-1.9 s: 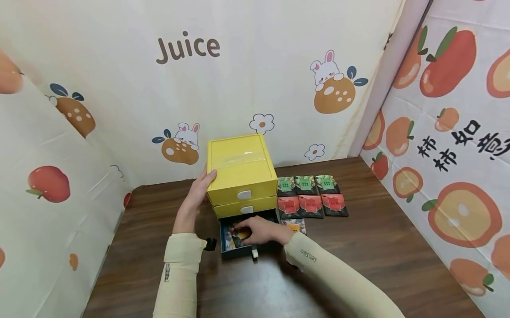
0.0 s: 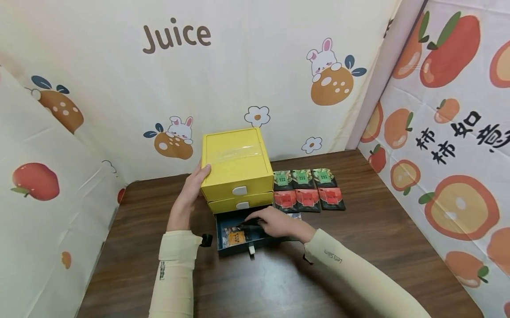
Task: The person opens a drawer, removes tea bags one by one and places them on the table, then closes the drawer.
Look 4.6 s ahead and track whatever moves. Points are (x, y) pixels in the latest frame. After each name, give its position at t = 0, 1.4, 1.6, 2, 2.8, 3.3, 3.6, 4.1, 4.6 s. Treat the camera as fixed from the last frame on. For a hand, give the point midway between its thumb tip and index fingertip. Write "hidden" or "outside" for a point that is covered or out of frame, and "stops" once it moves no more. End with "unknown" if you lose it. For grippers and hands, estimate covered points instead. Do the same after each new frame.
orange-label tea bag: (252, 223) (311, 221) stops
right hand: (251, 223) (313, 221) (307, 227) (306, 227) (306, 227) (308, 227) (307, 225) (267, 223) (233, 233)

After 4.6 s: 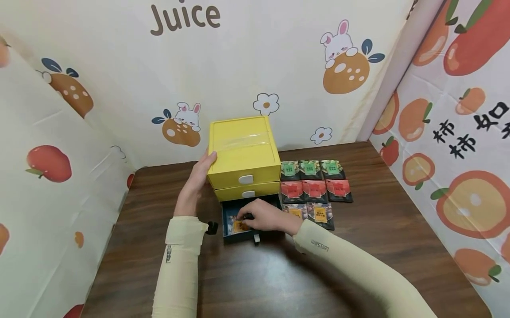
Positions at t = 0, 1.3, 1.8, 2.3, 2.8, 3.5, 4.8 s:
orange-label tea bag: (240, 224) (244, 211) (254, 215) (268, 219) (297, 222) (338, 218) (345, 216)
right hand: (239, 222) (248, 215) (256, 215) (272, 221) (301, 223) (337, 221) (340, 221)

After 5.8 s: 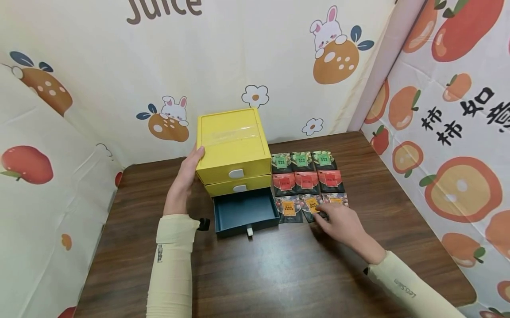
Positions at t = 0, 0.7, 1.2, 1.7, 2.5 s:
dark blue drawer with white pull tab: (246, 214) (246, 214) (246, 214) (244, 207) (241, 196)
right hand: (315, 215) (266, 242) (254, 246) (249, 233) (245, 212)

